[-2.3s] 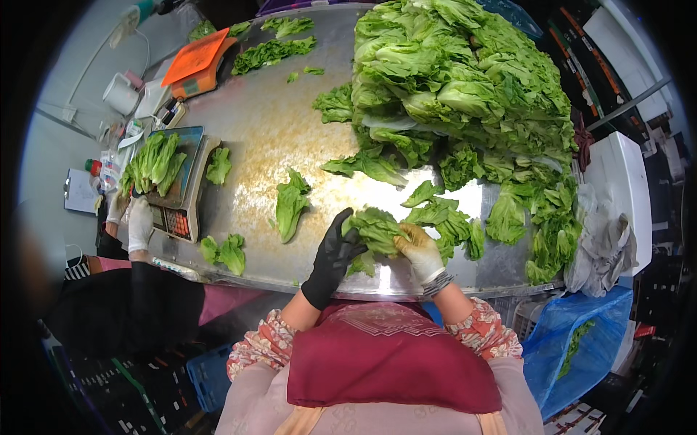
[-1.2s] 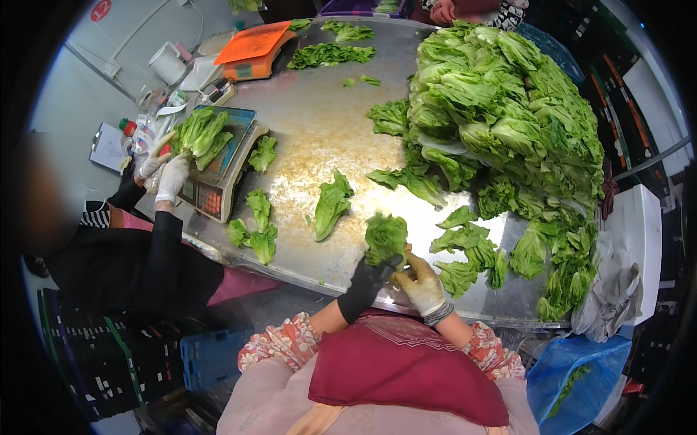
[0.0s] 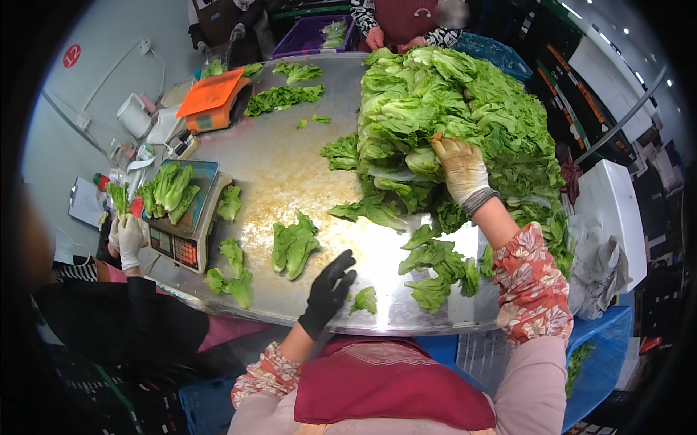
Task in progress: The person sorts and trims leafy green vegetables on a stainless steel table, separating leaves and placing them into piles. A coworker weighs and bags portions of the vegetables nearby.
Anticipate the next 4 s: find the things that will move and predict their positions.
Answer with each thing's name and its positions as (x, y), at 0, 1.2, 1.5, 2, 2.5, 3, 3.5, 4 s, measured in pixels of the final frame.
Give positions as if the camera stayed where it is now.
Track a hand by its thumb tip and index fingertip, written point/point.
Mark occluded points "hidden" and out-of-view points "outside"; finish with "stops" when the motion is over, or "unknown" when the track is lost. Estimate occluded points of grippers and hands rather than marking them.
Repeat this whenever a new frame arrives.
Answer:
green lettuce head: (426, 161) (356, 265) (351, 263) (357, 263) (348, 263) (301, 246) (267, 233) (264, 237)
left hand: (351, 276)/(348, 255) (358, 279)/(357, 264) (350, 276)/(350, 263) (351, 287)/(368, 275) (361, 287)/(364, 272) (315, 271)/(311, 253) (274, 249)/(253, 231) (306, 271)/(301, 251)
right hand: (453, 162)/(438, 138) (391, 286)/(391, 278) (405, 274)/(400, 275) (388, 288)/(394, 265) (385, 288)/(387, 279) (428, 274)/(424, 275) (440, 210)/(443, 189) (443, 198)/(458, 162)

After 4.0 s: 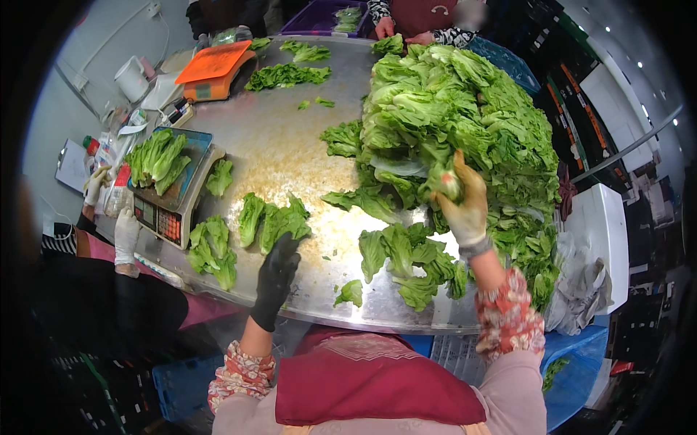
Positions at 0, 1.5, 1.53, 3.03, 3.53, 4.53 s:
leafy lettuce head: (440, 172) (354, 262) (354, 262) (339, 269) (342, 270) (372, 249)
left hand: (292, 258)/(288, 237) (331, 272)/(343, 262) (332, 273)/(344, 263) (320, 264)/(340, 256) (324, 269)/(341, 256) (358, 279)/(367, 261)
right hand: (440, 195)/(460, 161) (388, 272)/(390, 260) (386, 275)/(388, 263) (369, 289)/(368, 279) (363, 298)/(366, 292) (393, 271)/(360, 265)

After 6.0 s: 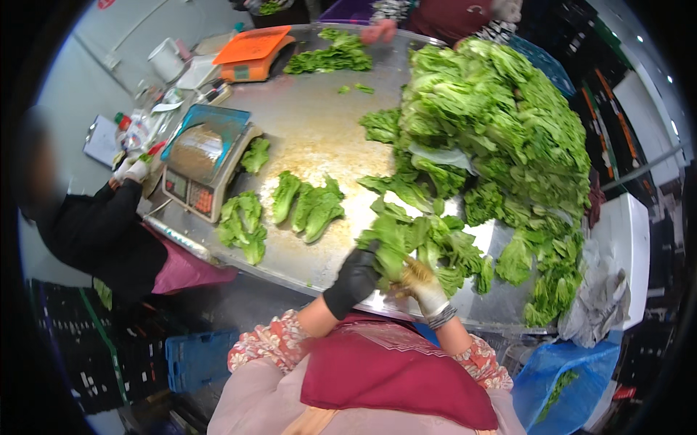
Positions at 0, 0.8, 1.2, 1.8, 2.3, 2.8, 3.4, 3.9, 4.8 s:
leafy lettuce head: (389, 241) (299, 192) (292, 203) stops
ruffled lettuce head: (441, 176) (441, 176) (441, 176) (443, 181) (378, 232) (388, 228) (384, 232) (390, 234) (399, 237)
left hand: (370, 245)/(384, 235) (309, 209)/(286, 180) (323, 217)/(302, 187) (379, 261)/(377, 233) (369, 238)/(389, 236) (384, 247)/(396, 238) (381, 263)/(392, 250) (388, 267)/(393, 257) (385, 268)/(394, 257)
right hand: (410, 266)/(405, 257) (423, 219)/(416, 215) (430, 158)/(423, 154) (427, 171)/(424, 171) (397, 246)/(395, 239) (413, 251)/(412, 248) (393, 270)/(405, 255) (408, 264)/(412, 257) (417, 257)/(412, 261)

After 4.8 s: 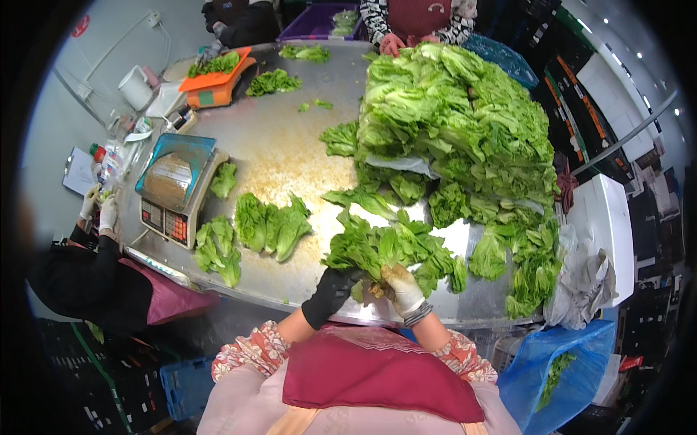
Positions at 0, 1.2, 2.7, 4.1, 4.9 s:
ruffled lettuce head: (360, 248) (339, 243) hidden hidden hidden
bunch of trimmed lettuce: hidden hidden (278, 228) (174, 162) (175, 164)
left hand: (355, 279)/(363, 268) (353, 274)/(360, 262) (281, 243)/(263, 211) (158, 173)/(147, 163) (236, 227)/(237, 208)
right hand: (385, 265)/(381, 269) (375, 268)/(370, 266) (286, 247)/(291, 235) (197, 169)/(208, 175) (276, 238)/(283, 228)

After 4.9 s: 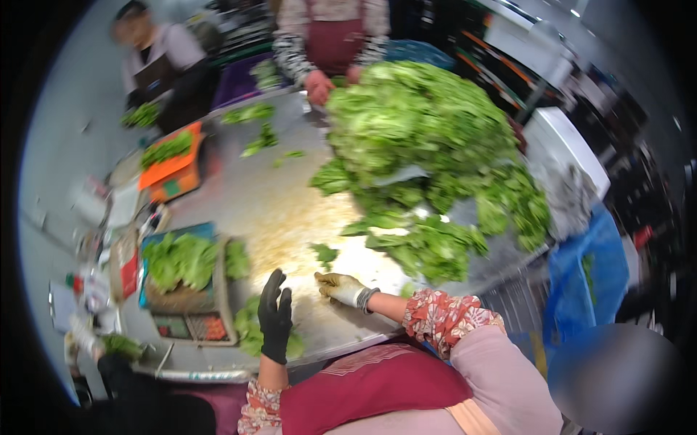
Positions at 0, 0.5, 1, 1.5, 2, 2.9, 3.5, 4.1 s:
heap of loose lettuce leaves: (432, 246) (432, 246) (440, 249) (491, 227) (492, 233) (628, 272) (591, 275) (591, 275)
handful of lettuce scraps: hidden hidden hidden hidden hidden (520, 207) (505, 253) (495, 225)
left hand: (289, 292)/(280, 273) (388, 275)/(372, 247) (440, 284)/(436, 239) (481, 261)/(484, 221) (497, 252)/(492, 215) (612, 281)/(629, 265) (443, 288)/(424, 266) (485, 229)/(479, 206)
right hand: (319, 288)/(317, 277) (424, 278)/(418, 262) (525, 216)/(539, 206) (499, 231)/(501, 223) (505, 210)/(499, 208) (630, 278)/(630, 272) (501, 266)/(503, 243) (495, 223)/(494, 209)

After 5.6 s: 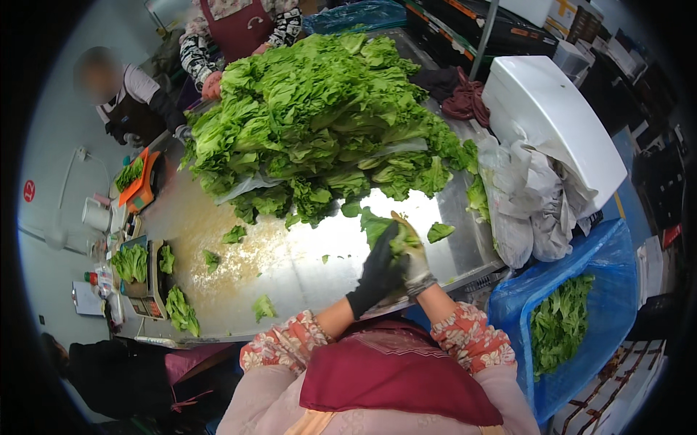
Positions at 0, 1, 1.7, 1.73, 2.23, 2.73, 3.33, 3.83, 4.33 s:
bunch of untrimmed lettuce heads: (332, 92) (314, 85) (342, 192) (341, 196) (287, 214) (289, 227) stops
large lettuce head: hidden hidden hidden hidden (382, 203) (375, 217) (334, 238) (332, 242) (349, 245)
left hand: (407, 257)/(396, 230) (362, 108)/(348, 70) (318, 217)/(309, 192) (312, 223)/(306, 200) (265, 243)/(256, 217) (253, 229)/(238, 213) (352, 256)/(351, 237) (343, 249)/(354, 236) (367, 292)/(380, 278)
right hand: (395, 246)/(397, 217) (583, 293)/(598, 274) (396, 208)/(401, 199) (394, 209)/(399, 199) (375, 229)/(393, 205) (382, 227)/(379, 222) (378, 238)/(369, 235) (408, 237)/(390, 244) (377, 272)/(383, 254)

